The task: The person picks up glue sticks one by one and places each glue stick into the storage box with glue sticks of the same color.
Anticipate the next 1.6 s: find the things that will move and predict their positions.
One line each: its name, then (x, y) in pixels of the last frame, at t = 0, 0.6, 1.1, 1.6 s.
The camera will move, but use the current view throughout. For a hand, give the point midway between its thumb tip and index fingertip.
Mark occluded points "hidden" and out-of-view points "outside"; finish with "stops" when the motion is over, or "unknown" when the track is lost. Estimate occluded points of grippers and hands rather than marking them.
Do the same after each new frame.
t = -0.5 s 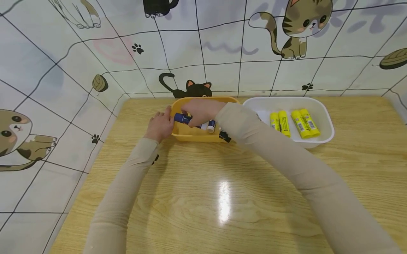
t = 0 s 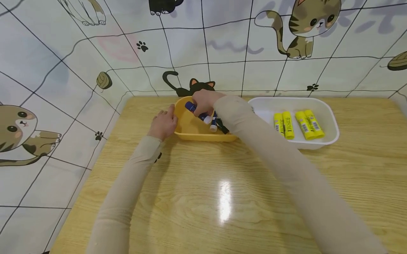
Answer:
blue glue stick with white base: (198, 113) (211, 118) (210, 123) (212, 123)
right hand: (200, 112) (212, 115) stops

